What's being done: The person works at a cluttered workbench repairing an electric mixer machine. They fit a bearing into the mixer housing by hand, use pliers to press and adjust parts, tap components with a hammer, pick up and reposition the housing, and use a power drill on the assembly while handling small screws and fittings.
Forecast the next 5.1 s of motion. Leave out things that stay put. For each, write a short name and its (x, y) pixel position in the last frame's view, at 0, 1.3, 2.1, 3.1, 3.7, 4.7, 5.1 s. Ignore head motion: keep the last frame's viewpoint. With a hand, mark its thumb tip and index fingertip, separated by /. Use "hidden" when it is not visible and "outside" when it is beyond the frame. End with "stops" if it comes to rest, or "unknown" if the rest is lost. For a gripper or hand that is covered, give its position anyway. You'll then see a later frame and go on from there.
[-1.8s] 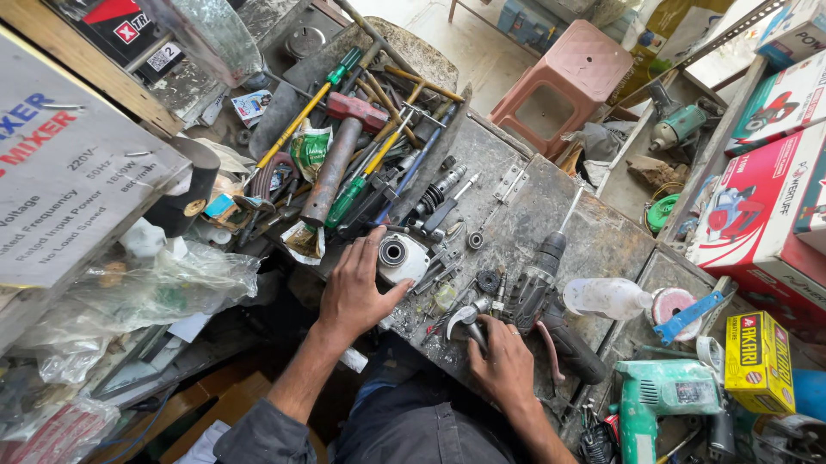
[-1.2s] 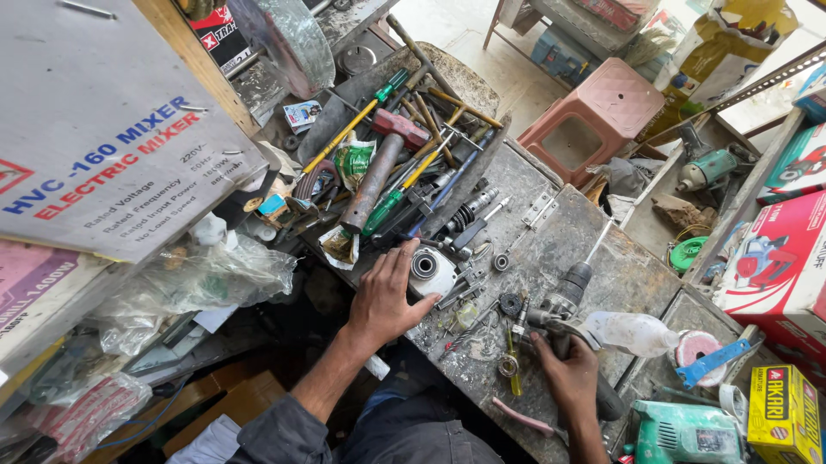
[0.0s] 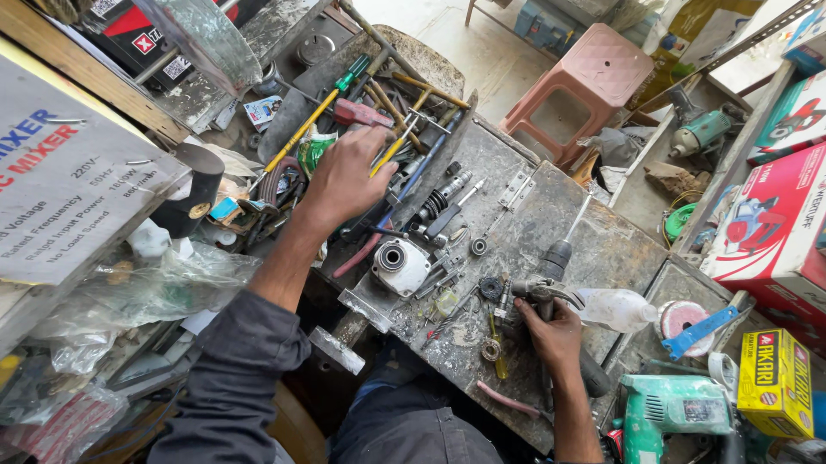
dark metal bearing puller: (369, 222) (360, 228) (373, 111) (393, 108) stops
left hand: (395, 164)/(388, 138) (388, 203)/(393, 157) (392, 116)/(391, 57) (405, 188)/(403, 182) (389, 213)/(388, 193) (399, 158)/(392, 147) (413, 175)/(427, 160)

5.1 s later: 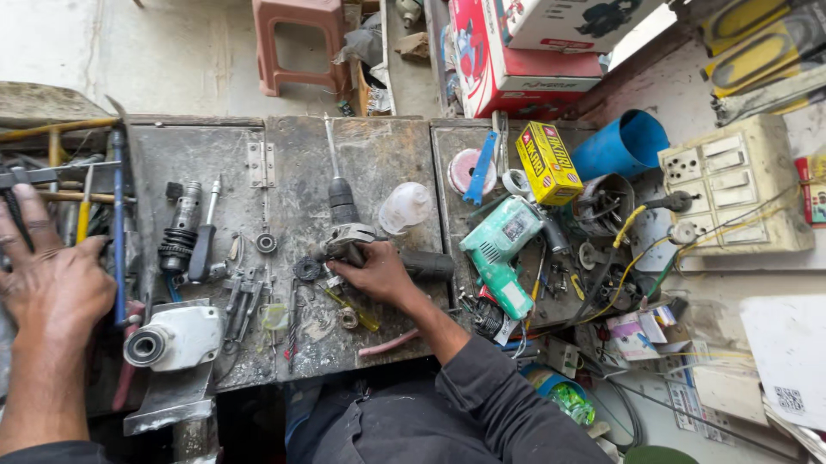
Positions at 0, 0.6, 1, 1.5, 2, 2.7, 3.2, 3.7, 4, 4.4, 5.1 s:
steel claw hammer: (348, 244) (354, 239) (354, 237) (352, 233) (344, 235) (269, 250) (54, 321) (40, 337) (42, 337) (89, 309) (45, 301)
dark metal punch tool: hidden hidden hidden (86, 356) (125, 323) (143, 310) (140, 317) (143, 309) (142, 320) (143, 314) (151, 317)
left hand: (120, 246)/(127, 217) (98, 233)/(90, 220) (96, 273)/(70, 253) (116, 351)/(66, 345) (150, 339)/(116, 315) (151, 330)/(121, 305) (161, 324)/(124, 305) (163, 327)/(123, 305) (166, 328)/(126, 309) (161, 332)/(113, 309) (160, 340)/(120, 313)
right hand: (322, 260)/(329, 251) (328, 256)/(331, 249) (333, 254)/(337, 247) (335, 249)/(344, 248) (341, 260)/(338, 258) (288, 288)/(286, 267) (104, 361)/(106, 322) (75, 355)/(102, 324) (75, 350)/(104, 323) (131, 329)/(150, 307) (86, 349)/(51, 311)

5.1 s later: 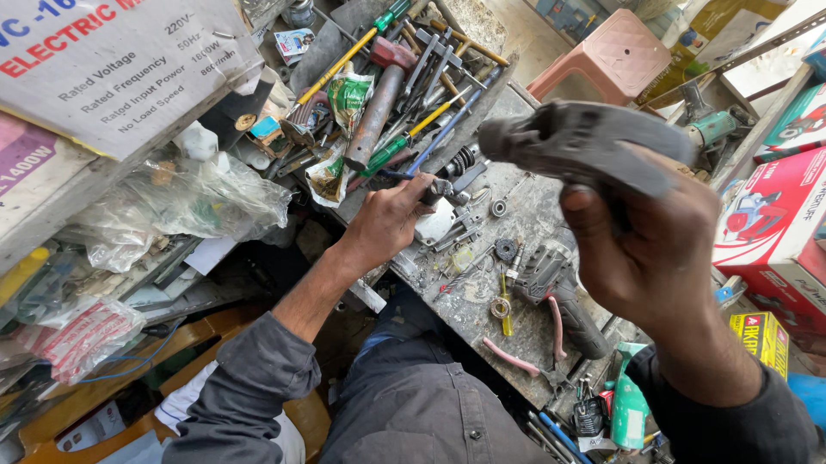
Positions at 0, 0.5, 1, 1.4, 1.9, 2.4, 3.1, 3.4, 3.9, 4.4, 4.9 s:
steel claw hammer: (581, 148) (501, 174) (520, 162) (500, 170) (488, 159) (519, 152) (525, 195) (590, 142) (652, 112) (476, 175) (525, 173)
left hand: (420, 206)/(433, 172) (424, 207)/(434, 175) (428, 197)/(436, 169) (431, 199)/(440, 169) (436, 203)/(438, 175) (426, 203)/(436, 174) (421, 206)/(432, 177) (420, 204)/(433, 177) (423, 204)/(436, 178) (422, 206)/(436, 174) (426, 196)/(428, 168)
right hand: (565, 189)/(560, 153) (496, 207)/(500, 195) (521, 199)/(524, 183) (512, 206)/(516, 183) (501, 178)/(508, 174) (526, 182)/(526, 170) (532, 223)/(539, 222) (598, 190)/(585, 172) (632, 155)/(612, 115) (488, 202)/(494, 182) (529, 200)/(528, 188)

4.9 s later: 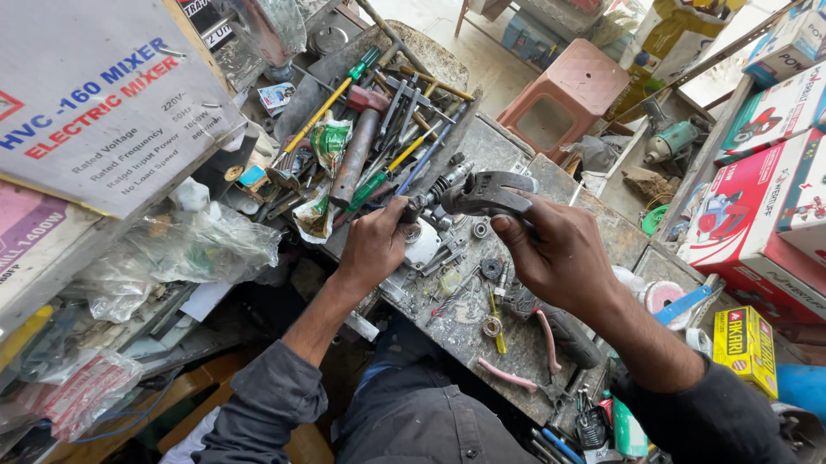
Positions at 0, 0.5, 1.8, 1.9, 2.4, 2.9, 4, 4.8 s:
steel claw hammer: (490, 197) (473, 190) (455, 198) (463, 198) (559, 153) (491, 187) (534, 230) (533, 231)
left hand: (409, 226)/(407, 200) (419, 224)/(410, 203) (426, 231)/(414, 214) (422, 228)/(412, 211) (414, 228)/(407, 206) (424, 234)/(413, 213) (409, 181)/(395, 173) (395, 197)/(391, 185)
right hand: (496, 221)/(495, 210) (481, 216)/(488, 204) (461, 216)/(484, 217) (475, 224)/(491, 228) (548, 184)/(535, 180) (495, 213)/(509, 217) (530, 246)/(543, 219) (485, 288)/(481, 282)

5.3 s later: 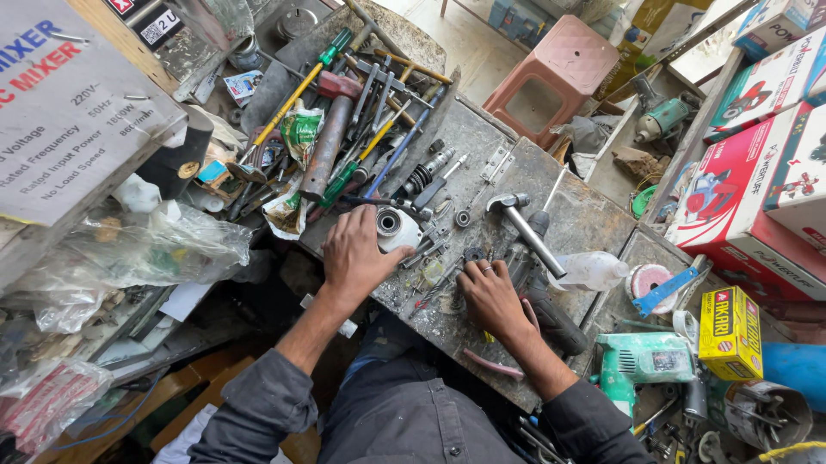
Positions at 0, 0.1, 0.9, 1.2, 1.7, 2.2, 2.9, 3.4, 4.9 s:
silver gear housing: (396, 229) (396, 229) (417, 240) (413, 233) (468, 263) (480, 285) (449, 262) (426, 245) (410, 239)
small yellow screwdriver: (488, 335) (488, 335) (488, 335) (488, 335) (488, 335) (488, 335) (488, 335) (488, 294) (439, 255)
thin wire retaining ring: hidden hidden (498, 283) (503, 284) (524, 270) (508, 283) hidden hidden hidden
left hand: (412, 251)/(375, 213) (408, 245)/(378, 212) (385, 225)/(427, 222) (377, 227)/(421, 217) (459, 260)/(463, 240) (473, 297)/(469, 254) (427, 248)/(441, 230) (445, 263)/(432, 228) (420, 259)/(408, 217)
right hand: (469, 289)/(467, 283) (471, 292)/(467, 282) (512, 285)/(513, 283) (518, 286)/(518, 286) (538, 276)/(536, 272) (527, 288)/(520, 288) (507, 272)/(509, 266) (479, 297)/(487, 294) (436, 279)/(439, 259)

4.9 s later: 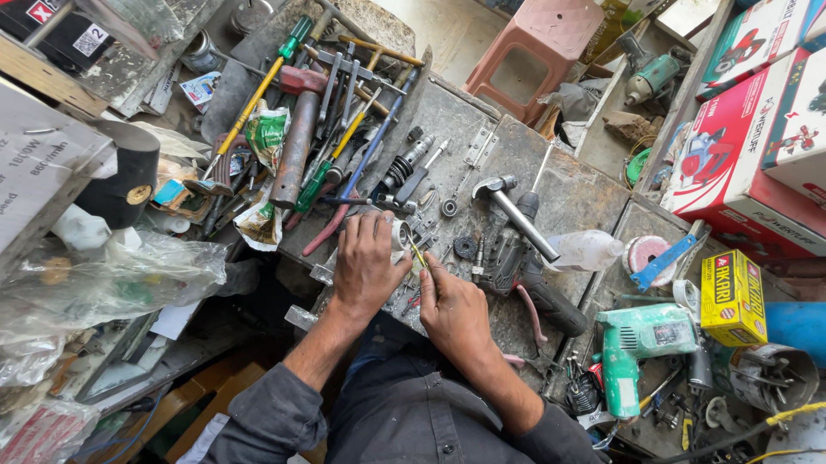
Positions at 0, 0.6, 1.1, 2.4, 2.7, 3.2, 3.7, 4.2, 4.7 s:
silver gear housing: (391, 238) (395, 240) (390, 239) (397, 245) (405, 247) (408, 253) (415, 260) (401, 251) (394, 246)
small yellow screwdriver: (419, 256) (421, 249) (407, 237) (425, 251) (435, 245) (434, 256) (428, 264) (407, 266) (410, 248)
left hand: (407, 255)/(389, 213) (410, 256)/(390, 214) (410, 257)/(387, 216) (407, 262)/(400, 219) (405, 255)/(409, 225) (417, 260)/(425, 243) (413, 279)/(425, 246) (431, 272)/(405, 227) (409, 260)/(393, 222)
right hand: (425, 275)/(426, 254) (422, 276)/(427, 253) (414, 265)/(417, 237) (437, 267)/(435, 255) (464, 265)/(448, 245) (475, 267)/(465, 253) (447, 278)/(466, 266) (419, 274)/(431, 289) (420, 258)/(409, 281)

